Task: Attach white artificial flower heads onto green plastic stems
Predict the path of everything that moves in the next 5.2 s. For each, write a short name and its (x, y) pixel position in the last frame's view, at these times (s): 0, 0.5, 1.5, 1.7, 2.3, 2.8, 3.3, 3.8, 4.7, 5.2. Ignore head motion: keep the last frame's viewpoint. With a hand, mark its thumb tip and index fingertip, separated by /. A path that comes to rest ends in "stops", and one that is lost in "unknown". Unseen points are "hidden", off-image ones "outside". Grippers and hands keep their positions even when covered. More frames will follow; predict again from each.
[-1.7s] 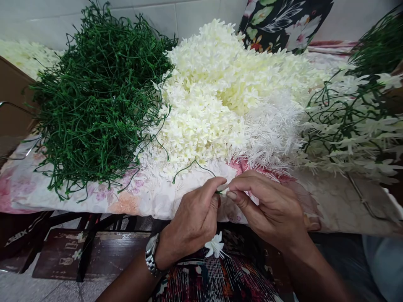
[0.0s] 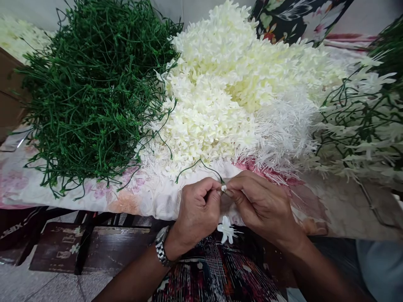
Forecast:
green stem with white flowers: (224, 216) (219, 224) (229, 215) (230, 216) (228, 209) (225, 215) (222, 213) (222, 217) (220, 224) (219, 225)
left hand: (217, 190)/(222, 201) (217, 191)/(224, 196) (220, 189)/(225, 196) (220, 189)/(224, 197) (214, 185)/(217, 194) (213, 188)/(220, 196) (217, 189)/(219, 196) (220, 192)/(220, 199) (220, 195)/(225, 209) (218, 195)/(225, 210)
right hand: (233, 186)/(225, 195) (235, 192)/(230, 193) (234, 188)/(233, 194) (235, 189)/(234, 195) (228, 186)/(227, 195) (229, 187)/(225, 196) (229, 190)/(226, 193) (231, 190)/(229, 191) (224, 196)/(226, 196) (221, 196)/(227, 196)

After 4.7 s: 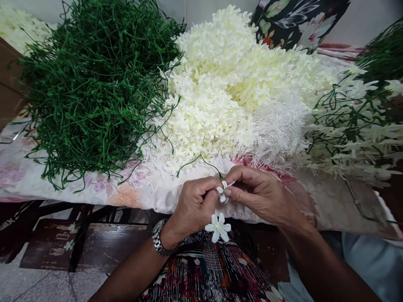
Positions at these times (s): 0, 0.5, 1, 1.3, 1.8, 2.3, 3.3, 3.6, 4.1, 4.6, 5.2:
green stem with white flowers: (219, 215) (217, 216) (217, 209) (229, 212) (232, 208) (227, 217) (227, 210) (291, 175) hidden hidden hidden
forked green plastic stem: (200, 158) (200, 158) (200, 158) (200, 158) (200, 158) (200, 158) (200, 158) (200, 158) (200, 158) (200, 158) (209, 145)
left hand: (219, 188)/(223, 201) (217, 188)/(223, 202) (222, 187)/(217, 190) (221, 189)/(224, 194) (221, 193)/(230, 195) (221, 190)/(224, 196) (220, 186)/(221, 195) (213, 183)/(216, 169) (198, 183)/(209, 180) (183, 174)/(196, 169) (213, 168)/(216, 179)
right hand: (223, 189)/(225, 189) (220, 189)/(225, 189) (238, 188)/(233, 180) (234, 193)/(232, 192) (238, 191)/(235, 192) (238, 189)/(237, 187) (227, 185)/(224, 191) (302, 173)/(293, 173) outside (267, 171)/(261, 177) (250, 170)/(246, 173)

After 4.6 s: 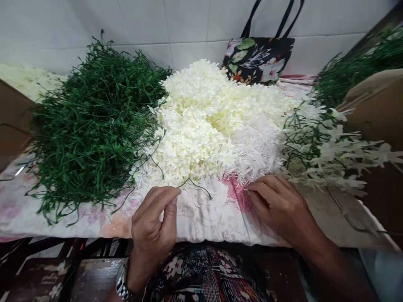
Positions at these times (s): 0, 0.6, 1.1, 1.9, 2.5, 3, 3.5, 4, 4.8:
forked green plastic stem: (190, 181) (196, 169) (202, 158) (199, 201) (200, 212) (187, 219) (195, 224) (196, 217) (200, 227)
white flower head: hidden hidden hidden (215, 198) (215, 209) (208, 213) (213, 222) (210, 218) (212, 220)
left hand: (171, 200)/(182, 195) (201, 191)/(205, 202) (197, 163)/(205, 160) (202, 192)/(215, 195) (203, 203)/(217, 207) (197, 207)/(211, 209) (202, 213)/(217, 216) (203, 216)/(213, 215) (204, 217)/(216, 219)
right hand: (251, 190)/(248, 196) (234, 191)/(230, 194) (232, 193)/(227, 196) (228, 209)/(224, 215) (228, 213)/(223, 218) (236, 205)/(229, 206) (221, 219)/(214, 225) (219, 213)/(213, 219) (215, 216)/(213, 223)

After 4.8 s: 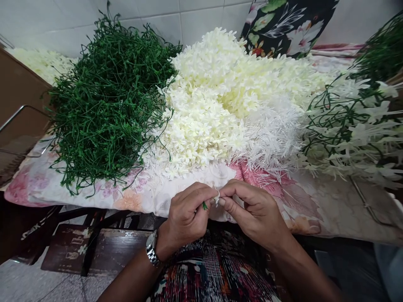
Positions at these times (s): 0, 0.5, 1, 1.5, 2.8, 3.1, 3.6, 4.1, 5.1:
forked green plastic stem: (204, 206) (194, 201) (198, 199) (200, 200) (218, 201) (219, 202) (219, 209) (216, 207) (213, 194)
white flower head: (217, 200) (214, 197) (214, 198) (217, 200) (223, 203) (224, 205) (223, 211) (219, 207) (219, 195)
left hand: (209, 196)/(221, 198) (212, 193)/(215, 196) (210, 193)/(219, 196) (213, 197)/(218, 202) (211, 201)/(223, 209) (214, 200)/(223, 210) (211, 205)/(216, 219) (202, 207)/(215, 216) (208, 194)/(217, 200)
right hand: (220, 196)/(218, 203) (222, 196)/(217, 198) (221, 196)/(217, 200) (224, 197)/(214, 190) (231, 200)/(226, 204) (227, 201)/(225, 202) (222, 207)/(227, 211) (217, 203)/(225, 209) (230, 197)/(227, 186)

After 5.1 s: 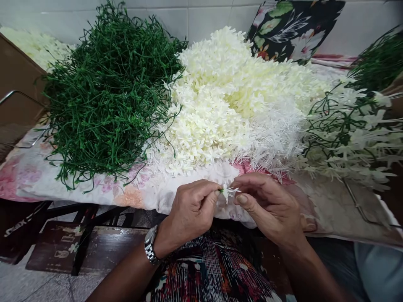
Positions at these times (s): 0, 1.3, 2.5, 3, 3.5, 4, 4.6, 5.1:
forked green plastic stem: (220, 191) (218, 191) (219, 192) (202, 218) (204, 196) (207, 200) (201, 183) (214, 188)
white flower head: (227, 192) (222, 192) (222, 193) (202, 184) (195, 168) (190, 190) (190, 189) (207, 195)
left hand: (215, 191)/(224, 197) (214, 190)/(217, 204) (213, 191)/(214, 207) (205, 176)/(201, 179) (201, 167)/(196, 174) (213, 191)/(216, 186) (212, 183)/(215, 190) (226, 189)/(225, 195)
right hand: (237, 194)/(235, 184) (229, 192)/(222, 198) (227, 193)/(223, 200) (226, 216)/(222, 201) (219, 214)/(209, 213) (227, 200)/(213, 201) (248, 180)/(243, 182) (242, 191)/(235, 194)

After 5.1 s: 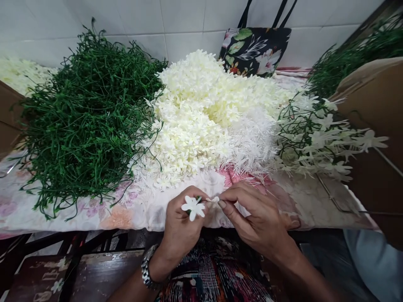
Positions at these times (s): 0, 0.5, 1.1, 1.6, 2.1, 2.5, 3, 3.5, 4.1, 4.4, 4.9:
forked green plastic stem: (199, 200) (187, 192) (193, 195) (200, 190) (200, 197) (199, 199) (203, 203) (215, 208) (212, 209) (215, 207) (216, 209)
white flower head: (193, 208) (182, 201) (188, 204) (193, 194) (194, 201) (191, 206) (193, 211) (201, 222) (207, 220) (207, 221) (211, 227)
white flower head: (214, 201) (202, 193) (209, 198) (219, 196) (217, 199) (212, 202) (218, 207) (225, 210) (216, 207) (225, 207) (222, 212)
left hand: (210, 200)/(210, 205) (202, 190)/(199, 194) (209, 195)/(207, 200) (215, 192)/(207, 197) (216, 197)/(213, 199) (213, 203)/(213, 203) (213, 203)/(218, 209) (210, 213)/(227, 212) (208, 214)/(216, 223) (207, 215)/(221, 216) (209, 215)/(219, 220)
right hand: (225, 200)/(219, 204) (263, 184)/(256, 186) (255, 189)/(246, 190) (260, 200)/(257, 202) (225, 196)/(223, 199) (222, 202)/(217, 204) (223, 203)/(219, 207) (223, 204)/(224, 209) (220, 205)/(220, 211) (224, 203)/(224, 207) (225, 209)/(221, 211)

